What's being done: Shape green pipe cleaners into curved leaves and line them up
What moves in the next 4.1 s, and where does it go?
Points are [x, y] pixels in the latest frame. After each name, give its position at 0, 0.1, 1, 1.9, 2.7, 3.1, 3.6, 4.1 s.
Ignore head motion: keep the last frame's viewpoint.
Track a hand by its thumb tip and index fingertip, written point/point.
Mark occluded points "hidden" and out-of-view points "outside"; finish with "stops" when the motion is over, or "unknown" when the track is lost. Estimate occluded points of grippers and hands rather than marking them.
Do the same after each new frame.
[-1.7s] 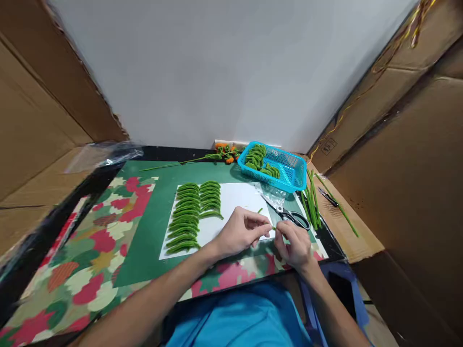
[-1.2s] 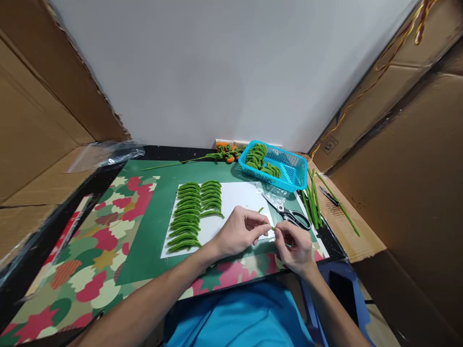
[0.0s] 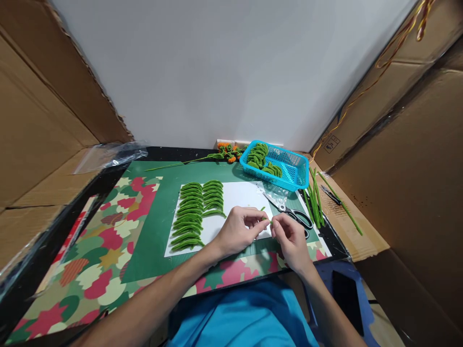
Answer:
short green pipe cleaner piece: [271, 223] [270, 222] [261, 211] [263, 212] [260, 212] [234, 226] [230, 224] [230, 225]
left hand: [272, 221]/[270, 231] [272, 221]/[270, 229] [265, 211]/[263, 215] [265, 210]/[256, 227] [258, 215]/[259, 216] [230, 227]/[234, 229] [215, 221]/[215, 217] [213, 216]/[213, 218]
right hand: [273, 220]/[272, 233] [273, 221]/[271, 233] [265, 211]/[263, 219] [265, 215]/[264, 223] [262, 216]/[260, 220] [237, 231]/[234, 239] [236, 227]/[233, 234] [237, 226]/[233, 232]

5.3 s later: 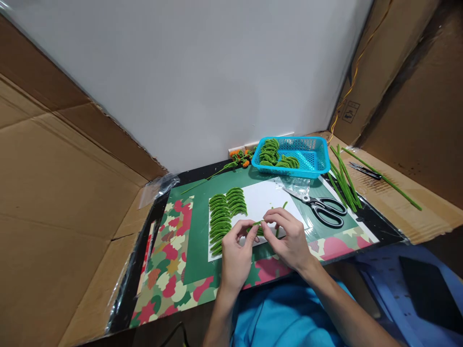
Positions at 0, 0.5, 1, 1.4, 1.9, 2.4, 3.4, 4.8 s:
short green pipe cleaner piece: [259, 225] [257, 225] [257, 225] [261, 222] [260, 226] [259, 227] [258, 232] [240, 219]
curved green pipe cleaner leaf: [258, 229] [254, 232] [256, 230] [259, 227] [256, 230] [255, 232] [256, 236] [239, 221]
left hand: [259, 225]/[259, 227] [260, 226]/[263, 232] [259, 226]/[259, 223] [260, 225]/[253, 218] [263, 228]/[261, 222] [261, 230]/[258, 223] [264, 232]/[258, 223] [239, 220]/[240, 215]
right hand: [265, 222]/[262, 226] [264, 224]/[259, 229] [264, 223]/[259, 224] [268, 227]/[264, 229] [266, 227]/[260, 228] [267, 231]/[262, 230] [266, 227]/[261, 227] [277, 216]/[274, 219]

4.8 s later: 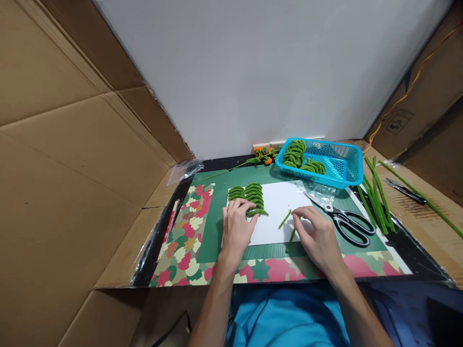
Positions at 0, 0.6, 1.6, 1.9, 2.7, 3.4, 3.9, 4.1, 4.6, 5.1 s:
short green pipe cleaner piece: [257, 212] [268, 215] [273, 230] [271, 229] [273, 222] [257, 209] stops
short green pipe cleaner piece: [284, 219] [284, 219] [284, 219] [284, 219] [284, 219] [284, 219] [289, 228] [285, 235] [283, 225] [278, 230]
left hand: [255, 212]/[257, 208] [261, 219]/[263, 216] [283, 232]/[278, 231] [279, 231]/[275, 224] [269, 226]/[271, 223] [254, 210]/[256, 209] [281, 234]/[283, 225] [286, 238]/[288, 234] [279, 226]/[284, 232] [283, 230]/[286, 238]
right hand: [296, 216]/[292, 218] [280, 230]/[275, 208] [286, 231]/[273, 225] [281, 229]/[271, 225] [286, 230]/[280, 223] [295, 223]/[284, 218] [290, 227]/[284, 227] [290, 229]/[288, 232] [291, 222]/[289, 224] [294, 221]/[292, 211]

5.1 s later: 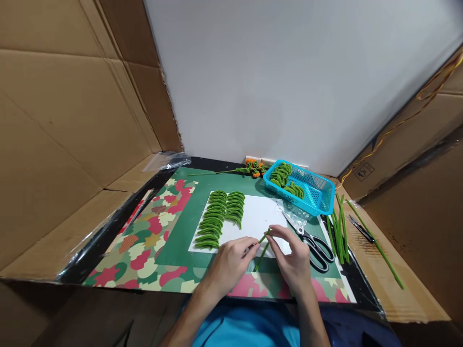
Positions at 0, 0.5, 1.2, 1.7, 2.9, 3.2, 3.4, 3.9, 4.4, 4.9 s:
short green pipe cleaner piece: [234, 219] [234, 219] [234, 219] [238, 222] [246, 214] [248, 214] [248, 215] [246, 212] [249, 210] [252, 214]
short green pipe cleaner piece: [263, 237] [259, 245] [263, 240] [255, 220] [264, 228] [269, 223] [268, 224] [270, 218] [270, 223] [271, 223]
left hand: [257, 245]/[259, 254] [258, 248]/[257, 257] [259, 246]/[260, 250] [232, 221]/[237, 219] [251, 221]/[242, 220] [251, 218]/[241, 216] [252, 219]/[242, 217] [252, 217]/[241, 214] [253, 215]/[250, 215] [256, 221]/[254, 224]
right hand: [271, 238]/[270, 227] [263, 239]/[261, 236] [270, 236]/[266, 225] [256, 223]/[252, 230] [251, 221]/[245, 221] [253, 218]/[251, 215] [255, 219]/[250, 216] [252, 215]/[250, 217] [254, 216]/[251, 216] [254, 215]/[257, 211]

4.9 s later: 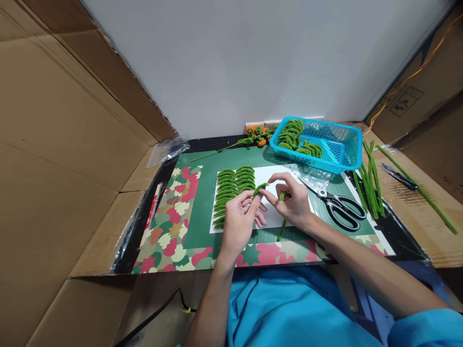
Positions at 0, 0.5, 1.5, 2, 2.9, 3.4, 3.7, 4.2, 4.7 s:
short green pipe cleaner piece: [260, 188] [256, 187] [252, 193] [252, 194] [249, 200] stops
short green pipe cleaner piece: [282, 196] [281, 195] [274, 201] [278, 191] [265, 206] [268, 200] [267, 200] [264, 203] [268, 210]
left hand: [266, 195]/[265, 198] [260, 192]/[260, 193] [260, 193]/[258, 195] [261, 194]/[255, 195] [247, 202]/[251, 199] [247, 198]/[250, 193] [247, 196]/[248, 192] [246, 196]/[248, 195] [260, 200]/[264, 194]
right hand: [262, 190]/[265, 183] [266, 188]/[263, 189] [263, 195]/[259, 196] [262, 189]/[266, 200] [256, 204]/[256, 203] [264, 195]/[263, 196] [263, 198]/[262, 198] [260, 201]/[259, 198] [268, 180]/[268, 189]

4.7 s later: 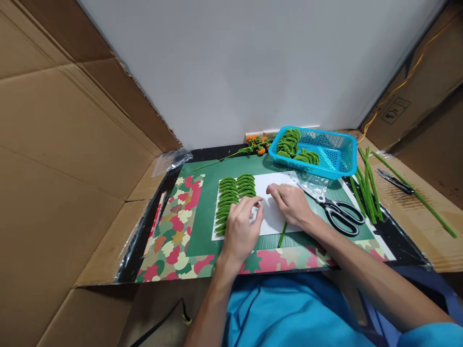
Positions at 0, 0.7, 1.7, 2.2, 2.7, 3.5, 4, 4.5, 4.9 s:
short green pipe cleaner piece: [269, 216] [276, 228] [279, 215] [273, 213] [269, 216] [269, 210] [267, 216] [270, 217] [271, 218]
left hand: [261, 207]/[265, 200] [283, 226]/[281, 223] [274, 220]/[275, 234] [270, 217]/[271, 233] [265, 214]/[267, 231] [271, 219]/[273, 227] [268, 219]/[270, 229] [268, 219]/[264, 220] [268, 221]/[267, 221]
right hand: [269, 187]/[269, 196] [278, 211]/[267, 213] [271, 218]/[272, 214] [272, 214]/[263, 209] [271, 217]/[260, 212] [272, 215]/[268, 203] [272, 218]/[271, 218] [275, 218]/[274, 220] [274, 221]/[275, 222]

